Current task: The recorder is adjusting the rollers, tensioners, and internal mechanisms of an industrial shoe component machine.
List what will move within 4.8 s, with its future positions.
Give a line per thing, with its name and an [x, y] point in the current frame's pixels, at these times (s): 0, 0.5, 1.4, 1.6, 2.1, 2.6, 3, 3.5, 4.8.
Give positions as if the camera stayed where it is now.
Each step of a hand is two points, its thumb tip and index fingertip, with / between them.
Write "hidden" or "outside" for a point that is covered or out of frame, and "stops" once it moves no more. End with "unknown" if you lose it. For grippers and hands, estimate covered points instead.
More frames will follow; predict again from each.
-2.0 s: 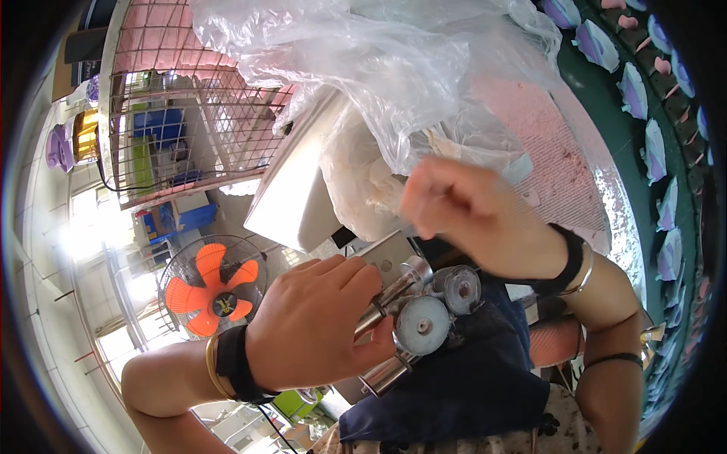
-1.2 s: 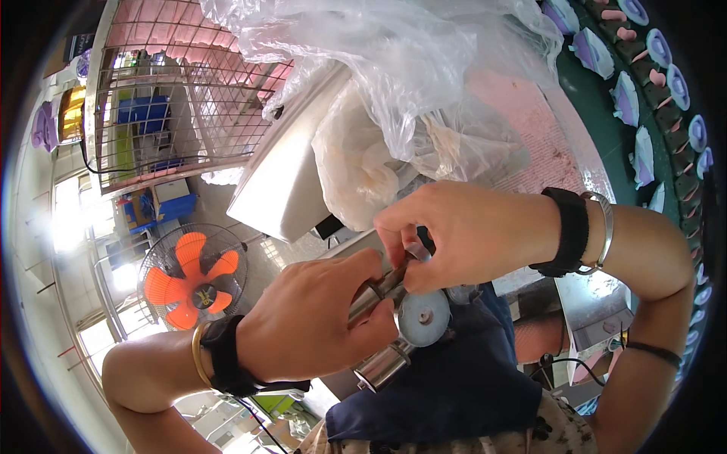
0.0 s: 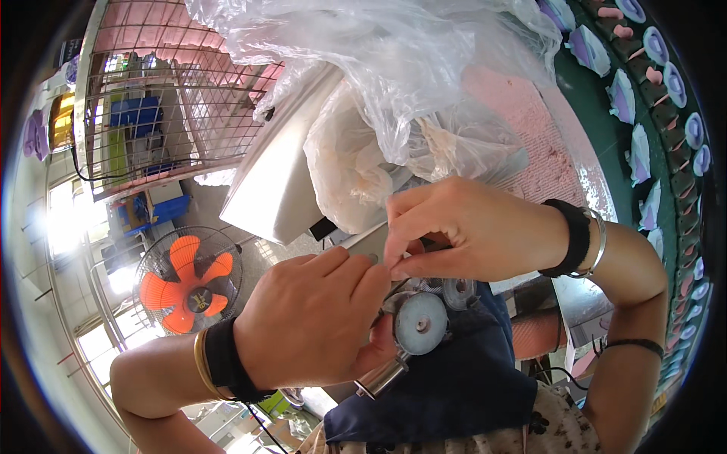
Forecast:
steel roller shaft with cylindrical knob: [395, 288] [378, 302] [390, 286] [381, 299] [367, 298] [361, 313] [361, 316] [372, 305] [360, 316]
left hand: [374, 316]/[372, 294] [373, 325]/[369, 293] [365, 324]/[366, 297] [364, 338]/[360, 298] [362, 342]/[357, 302] [349, 358]/[345, 315] [360, 355]/[350, 313] [352, 333]/[335, 310] [350, 358]/[346, 323]
right hand: [407, 275]/[401, 267] [442, 280]/[415, 276] [413, 283]/[405, 258] [402, 277]/[406, 262] [418, 256]/[390, 259] [423, 264]/[403, 275] [402, 270]/[396, 281] [422, 270]/[412, 281] [416, 279]/[405, 294]

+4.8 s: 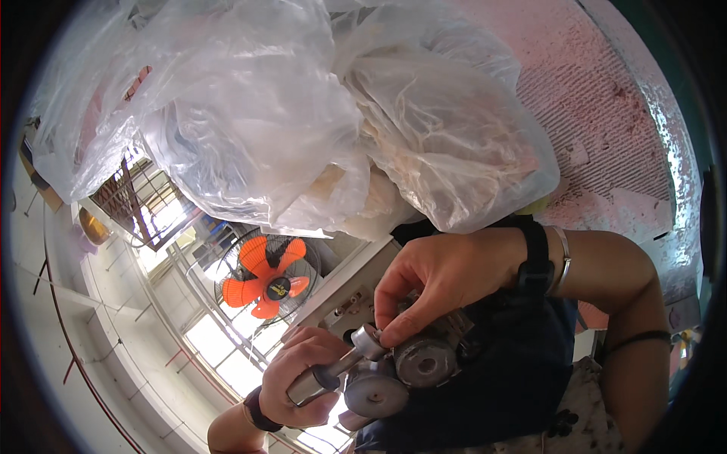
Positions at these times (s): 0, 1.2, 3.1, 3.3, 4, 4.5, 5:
steel roller shaft with cylindrical knob: [337, 367] [342, 366] [343, 364] [343, 361] [339, 366] [346, 358] [338, 345]
left hand: [336, 394]/[336, 363] [339, 395]/[341, 361] [317, 374]/[341, 365] [315, 368]/[337, 368] [313, 370]/[333, 369] [349, 377]/[346, 351] [327, 408]/[326, 395]
right hand: [385, 343]/[392, 340] [393, 337]/[390, 333] [394, 339]/[400, 326] [396, 328]/[399, 312] [478, 306]/[462, 302] [438, 328]/[419, 336] [439, 313]/[414, 301]

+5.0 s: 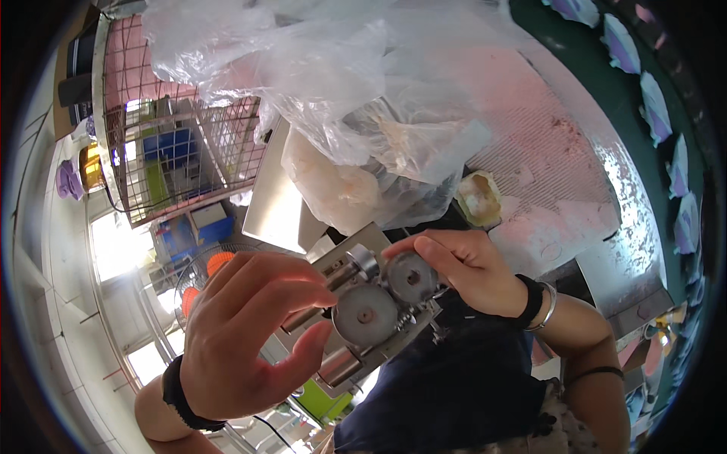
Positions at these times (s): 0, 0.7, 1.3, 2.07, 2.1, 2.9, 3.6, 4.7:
left hand: [315, 328]/[321, 301] [264, 338]/[270, 326] [255, 350]/[259, 337] [264, 349]/[269, 336] [265, 348]/[270, 335] [288, 356]/[297, 341] [331, 331]/[341, 306] [303, 333]/[306, 307]
right hand: [419, 248]/[396, 248] [394, 252]/[403, 251] [389, 247]/[405, 253] [444, 272]/[415, 259] [448, 274]/[420, 260] [440, 266]/[443, 265] [612, 209]/[606, 204] [424, 294]/[429, 288]

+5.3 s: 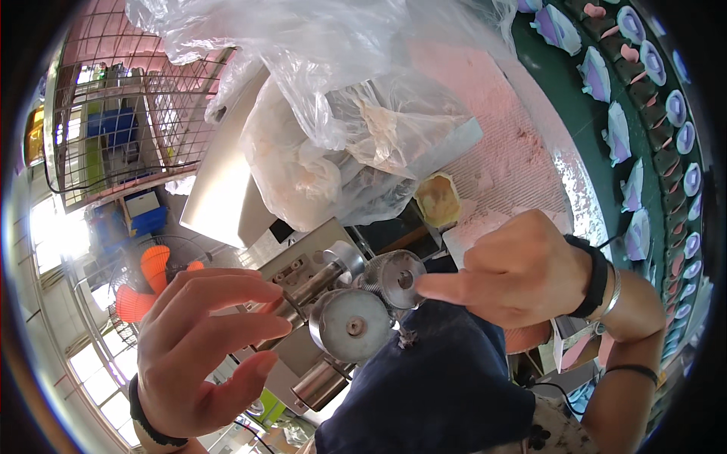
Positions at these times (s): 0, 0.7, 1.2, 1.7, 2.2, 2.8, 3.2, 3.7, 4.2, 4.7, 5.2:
left hand: [271, 355]/[266, 330] [247, 367]/[239, 336] [242, 355]/[231, 327] [236, 336]/[224, 318] [210, 329]/[200, 315] [216, 365]/[208, 334] [243, 362]/[244, 336] [335, 364]/[333, 284] [367, 446]/[376, 396] [383, 369]/[397, 302] [382, 327]/[411, 259]
right hand: [469, 279]/[434, 277] [466, 291]/[427, 277] [445, 296]/[423, 282] [469, 281]/[438, 267] [479, 284]/[441, 273] [442, 296]/[412, 286] [461, 282]/[438, 277] [475, 293]/[467, 296] [480, 318]/[471, 322] [467, 335]/[458, 336] [471, 317]/[464, 318]

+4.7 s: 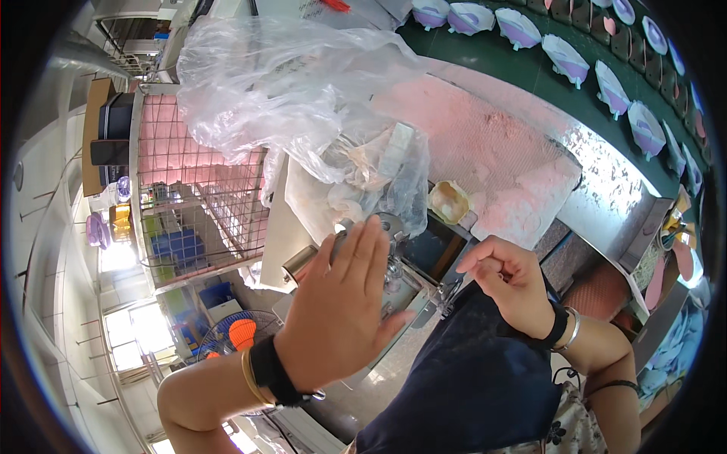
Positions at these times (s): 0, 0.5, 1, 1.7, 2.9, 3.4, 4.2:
left hand: [399, 307]/[384, 241] [380, 262]/[369, 202] [377, 253]/[359, 214] [308, 247]/[336, 221] [284, 299]/[297, 284] [355, 289]/[369, 276] [338, 253]/[342, 258]
right hand: [472, 269]/[462, 271] [479, 260]/[470, 261] [479, 268]/[470, 269] [465, 274]/[450, 259] [406, 295]/[356, 238] [478, 247]/[458, 244] [493, 278]/[480, 269]

